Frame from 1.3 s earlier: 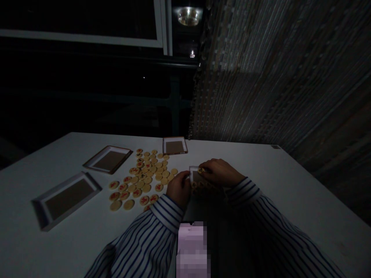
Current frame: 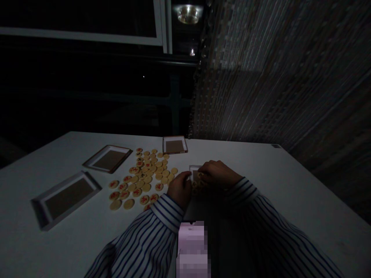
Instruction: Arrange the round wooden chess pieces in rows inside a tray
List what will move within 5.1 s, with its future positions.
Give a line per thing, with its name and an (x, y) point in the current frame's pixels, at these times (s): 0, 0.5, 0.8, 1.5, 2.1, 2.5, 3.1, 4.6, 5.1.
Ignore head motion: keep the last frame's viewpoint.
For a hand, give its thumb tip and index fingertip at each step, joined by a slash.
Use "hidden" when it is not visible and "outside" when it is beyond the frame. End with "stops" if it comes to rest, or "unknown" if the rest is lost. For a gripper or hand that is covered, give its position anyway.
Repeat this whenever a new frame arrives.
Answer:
left hand: (189, 181)/(192, 173) (189, 181)/(192, 173) (189, 181)/(192, 173) (189, 182)/(192, 173) (189, 182)/(190, 174) (189, 181)/(191, 176) (184, 178)/(186, 171) (136, 172)/(139, 167) (135, 173)/(138, 167)
right hand: (202, 176)/(200, 174) (204, 177)/(201, 177) (205, 177)/(202, 178) (206, 172)/(202, 170) (218, 168)/(213, 166) (219, 168)/(213, 168) (214, 164)/(210, 163) (143, 157)/(143, 159) (139, 157)/(139, 159)

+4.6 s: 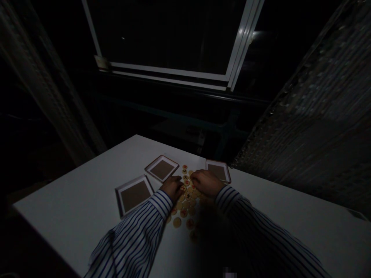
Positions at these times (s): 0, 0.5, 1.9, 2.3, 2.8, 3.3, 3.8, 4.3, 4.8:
round wooden chess piece with dark character: (185, 171) (185, 171) hidden hidden hidden hidden (188, 166) (192, 173) (207, 184)
left hand: (183, 190)/(184, 186) (181, 191)/(184, 184) (168, 185)/(171, 180) (168, 182)/(171, 177) (175, 178)/(177, 171) (175, 177)/(177, 172) (174, 171)/(177, 168) (189, 171)/(192, 177) (205, 183)/(206, 187)
right hand: (194, 180)/(192, 181) (191, 180)/(189, 179) (178, 181)/(179, 179) (174, 181)/(176, 181) (187, 170)/(189, 169) (184, 171)/(186, 170) (185, 167)/(187, 164) (193, 178)/(193, 172) (209, 195)/(208, 182)

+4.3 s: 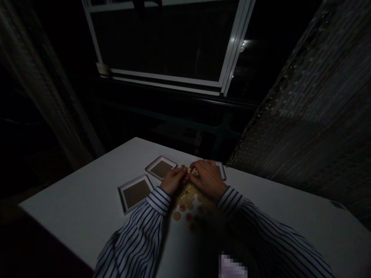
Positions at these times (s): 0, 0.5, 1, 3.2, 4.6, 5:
round wooden chess piece with dark character: (190, 171) (204, 179) (215, 187) (230, 202) hidden hidden
left hand: (187, 168)/(190, 174) (201, 178)/(203, 182) (214, 185)/(216, 187) (233, 201)/(232, 198) (231, 211)/(233, 206) (230, 210)/(231, 206)
right hand: (191, 174)/(191, 169) (205, 188)/(205, 176) (230, 188)/(228, 180) (232, 208)/(230, 203) (235, 217)/(238, 212) (236, 217)/(239, 212)

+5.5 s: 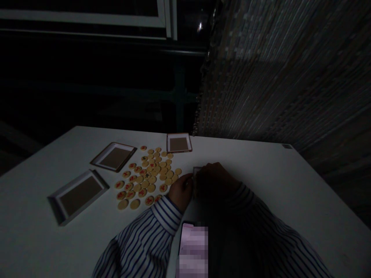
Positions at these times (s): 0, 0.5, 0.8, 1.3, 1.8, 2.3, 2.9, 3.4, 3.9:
left hand: (192, 181)/(194, 175) (192, 181)/(194, 175) (192, 181)/(194, 175) (192, 180)/(194, 174) (189, 178)/(190, 172) (182, 176)/(182, 170) (138, 164)/(139, 158) (142, 159)/(144, 154) (146, 158)/(146, 154)
right hand: (198, 187)/(203, 181) (198, 187)/(202, 182) (198, 187)/(202, 181) (209, 169)/(205, 166) (209, 167)/(206, 165) (206, 165)/(202, 163) (183, 162)/(182, 162) (163, 156)/(162, 157) (165, 156)/(162, 156)

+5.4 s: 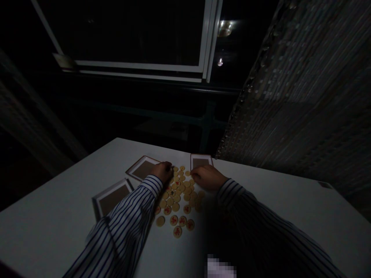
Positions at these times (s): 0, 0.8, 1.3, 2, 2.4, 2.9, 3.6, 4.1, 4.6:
round wooden chess piece with dark character: (172, 168) (184, 168) (201, 180) (220, 195) (223, 198) (223, 199) (223, 197) (220, 197) (223, 194)
left hand: (172, 170)/(172, 166) (188, 170)/(186, 162) (203, 184)/(202, 174) (222, 199)/(222, 191) (224, 202)/(223, 193) (227, 203)/(223, 198) (222, 199)/(220, 192) (219, 196)/(217, 194) (217, 198)/(216, 196)
right hand: (195, 176)/(190, 175) (212, 176)/(206, 173) (224, 186)/(217, 179) (228, 197)/(223, 194) (231, 199)/(226, 197) (230, 203)/(225, 202) (230, 200)/(224, 197) (222, 204)/(218, 200) (226, 199)/(221, 190)

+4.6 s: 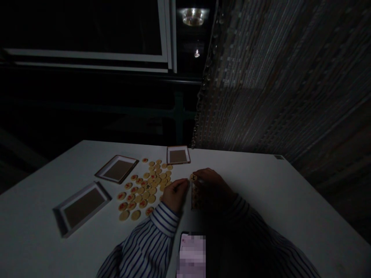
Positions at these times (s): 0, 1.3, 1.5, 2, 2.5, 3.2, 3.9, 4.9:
left hand: (188, 183)/(188, 181) (190, 194)/(193, 187) (191, 194)/(193, 188) (190, 193)/(193, 188) (192, 193)/(194, 189) (191, 194)/(193, 188) (192, 194)/(194, 188) (185, 190)/(187, 183)
right hand: (195, 182)/(192, 175) (197, 185)/(198, 184) (196, 185)/(198, 185) (196, 185)/(200, 186) (197, 187)/(200, 187) (197, 188)/(199, 187) (196, 191)/(199, 188) (209, 183)/(208, 183)

